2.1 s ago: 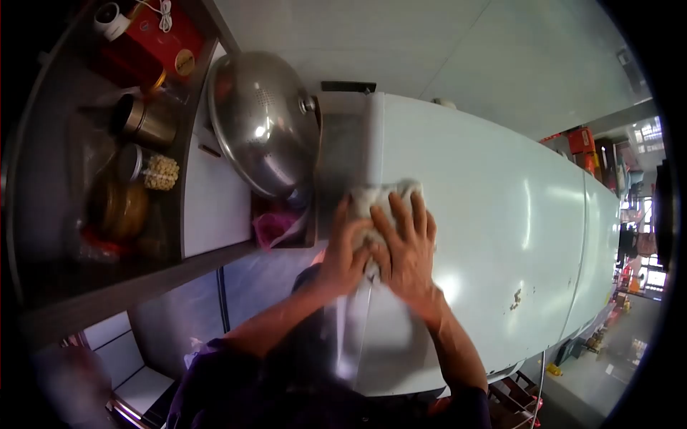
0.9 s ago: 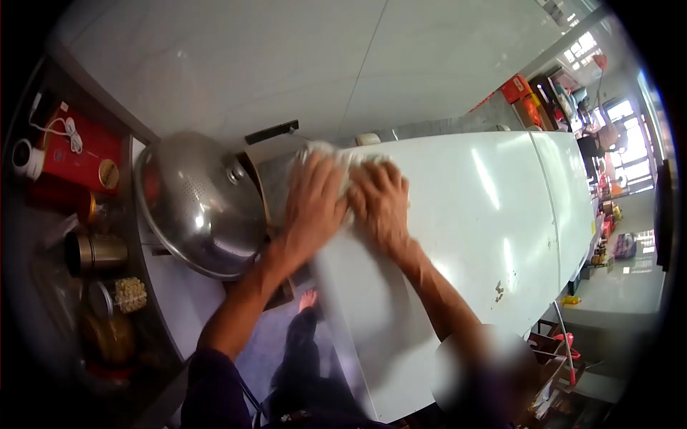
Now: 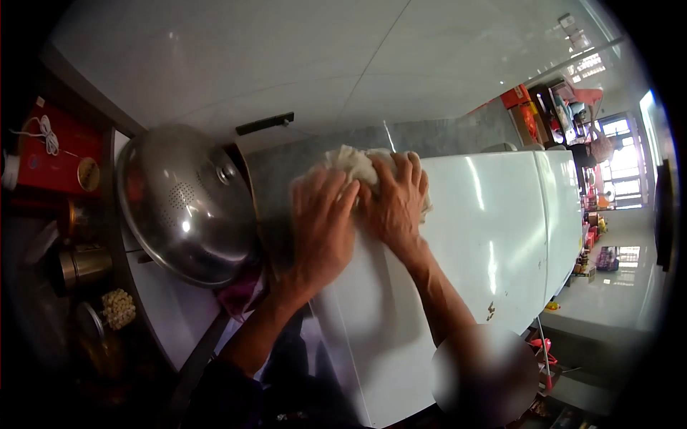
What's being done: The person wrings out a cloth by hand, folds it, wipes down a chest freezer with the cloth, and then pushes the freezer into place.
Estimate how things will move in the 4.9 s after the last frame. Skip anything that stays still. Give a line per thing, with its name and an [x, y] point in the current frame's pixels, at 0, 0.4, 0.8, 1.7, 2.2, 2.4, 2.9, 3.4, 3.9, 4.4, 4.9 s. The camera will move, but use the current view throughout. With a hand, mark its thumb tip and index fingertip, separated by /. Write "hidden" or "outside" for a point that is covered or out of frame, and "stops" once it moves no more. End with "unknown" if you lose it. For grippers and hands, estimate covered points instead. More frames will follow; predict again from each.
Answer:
off-white cloth: [363, 177] [358, 152] [364, 157] [402, 170] [522, 161] [505, 174] [513, 257] [487, 313] [544, 288] [409, 286] [477, 357]
left hand: [350, 218]/[355, 182] [352, 218]/[347, 184] [353, 217]/[345, 182] [338, 214]/[333, 172] [338, 212]/[344, 181] [339, 212]/[346, 181] [330, 209]/[337, 180] [357, 330]/[331, 314] [353, 324]/[326, 310] [347, 328]/[324, 313] [348, 331]/[325, 313]
right hand: [362, 184]/[374, 158] [355, 145]/[363, 145] [351, 146]/[361, 143] [402, 186]/[417, 160] [521, 164]/[527, 164] [492, 178]/[502, 176] [509, 266]/[520, 259] [480, 326]/[487, 313] [536, 290]/[542, 291] [408, 297]/[410, 286] [472, 366]/[486, 357]

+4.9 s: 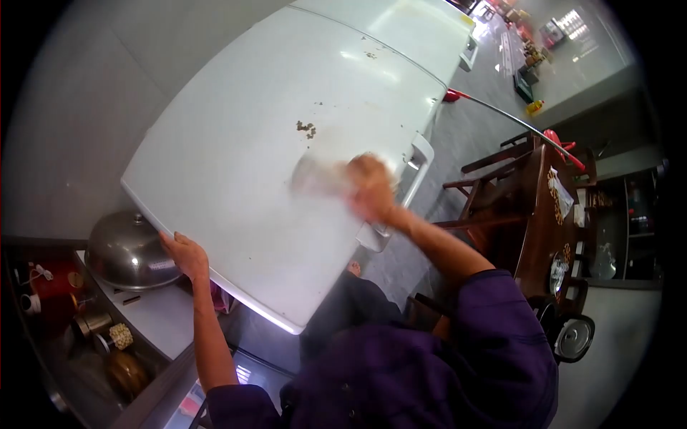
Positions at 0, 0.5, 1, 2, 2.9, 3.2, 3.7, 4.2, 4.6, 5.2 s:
off-white cloth: [335, 177] [323, 233] [328, 275] [417, 115] [445, 46] [442, 69] [473, 44] [456, 20] outside [444, 1]
left hand: [175, 233]/[160, 232] [176, 231]/[161, 230] [197, 227]/[178, 218] [246, 223]/[229, 213] [244, 224]/[226, 216] [347, 118]/[332, 103] [421, 61]/[408, 47] [422, 62]/[411, 46] [423, 62]/[409, 46] [441, 29]/[432, 19]
right hand: [350, 190]/[344, 168] [329, 253]/[325, 224] [335, 283]/[326, 278] [417, 125]/[419, 104] [442, 50]/[450, 43] [441, 76]/[442, 62] [470, 46]/[475, 40] [456, 21]/[457, 14] [428, 3]/outside [446, 5]/[444, 1]

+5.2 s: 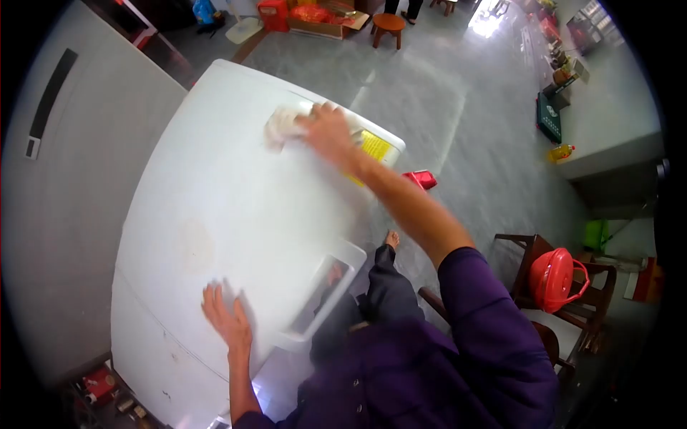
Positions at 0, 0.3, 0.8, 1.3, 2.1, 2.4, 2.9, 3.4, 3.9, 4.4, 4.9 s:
off-white cloth: [301, 127] [367, 163] [375, 161] [337, 116] [256, 88] [236, 66] [377, 71] [238, 61] [226, 80] [194, 76] [192, 95]
left hand: [236, 301]/[218, 287] [282, 219]/[260, 206] [285, 210]/[264, 198] [284, 212]/[261, 199] [286, 213]/[258, 212] [276, 181]/[253, 193] [279, 118]/[252, 125] [275, 112]/[251, 130] [223, 119]/[214, 139] [198, 130]/[192, 146] [196, 129]/[191, 145]
right hand: [304, 139]/[298, 127] [372, 174]/[366, 159] [380, 176]/[372, 152] [342, 119]/[332, 104] [265, 89]/[248, 80] [245, 62]/[239, 61] [366, 72]/[364, 75] [235, 59]/[238, 63] [231, 74]/[228, 80] [188, 76]/[195, 80] [186, 101]/[193, 101]

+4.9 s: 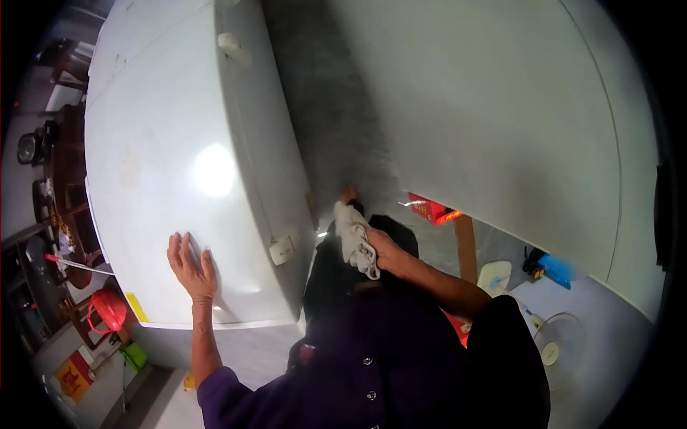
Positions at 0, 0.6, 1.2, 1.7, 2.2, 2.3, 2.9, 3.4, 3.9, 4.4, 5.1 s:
off-white cloth: [355, 238] [332, 223] [334, 223] [340, 235] [327, 197] [329, 198] [325, 225] [290, 250] [233, 289] [165, 266] [191, 304]
left hand: [204, 250]/[187, 235] [201, 251]/[186, 236] [201, 251]/[185, 236] [203, 248]/[187, 234] [200, 252]/[185, 237] [200, 252]/[186, 236] [188, 242]/[177, 242] outside outside outside [226, 348]/[208, 334]
right hand: [356, 226]/[349, 231] [324, 207]/[322, 217] [328, 209]/[325, 217] [337, 219]/[333, 226] [336, 194]/[322, 199] [339, 192]/[323, 199] [335, 208]/[315, 230] [332, 277]/[313, 261] [232, 294]/[230, 280] [154, 269]/[147, 251] [195, 309]/[192, 298]

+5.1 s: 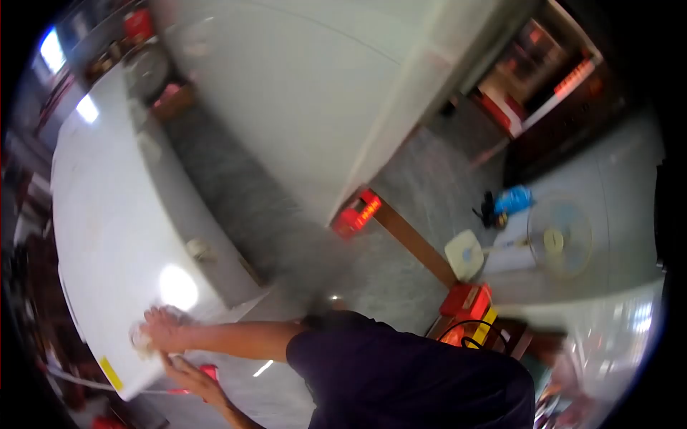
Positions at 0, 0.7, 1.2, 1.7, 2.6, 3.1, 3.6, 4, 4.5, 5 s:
off-white cloth: [148, 336] [140, 295] hidden hidden hidden hidden hidden [122, 346] stops
left hand: [177, 357]/[162, 353] [149, 282]/[131, 281] [168, 286]/[151, 280] [368, 335]/[360, 326] [408, 303]/[405, 288] [399, 326]/[405, 312] [374, 388]/[379, 377] outside/[368, 428] outside outside
right hand: [152, 341]/[148, 331] [360, 331]/[361, 327] [356, 353]/[356, 353] [400, 342]/[400, 341] [360, 405]/[358, 400] [301, 404]/[300, 393] outside/[290, 428] outside outside outside

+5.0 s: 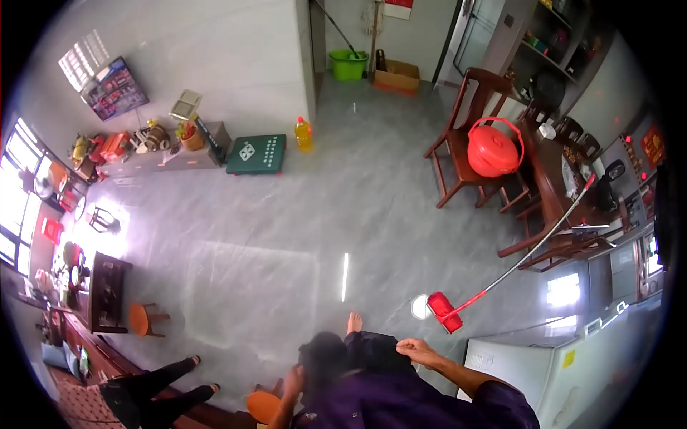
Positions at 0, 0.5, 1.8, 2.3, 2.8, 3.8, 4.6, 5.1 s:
left hand: [301, 367]/[300, 367] [282, 268]/[288, 259] [334, 92]/[337, 90] [348, 48]/[352, 50] outside outside [462, 16]/[463, 13] [467, 4]/outside
right hand: [396, 351]/[396, 351] [379, 273]/[374, 265] [387, 99]/[381, 98] [388, 74]/[386, 78] [406, 64]/[406, 67] [443, 49]/[440, 54] [463, 55]/[461, 58] [468, 49]/[467, 52]

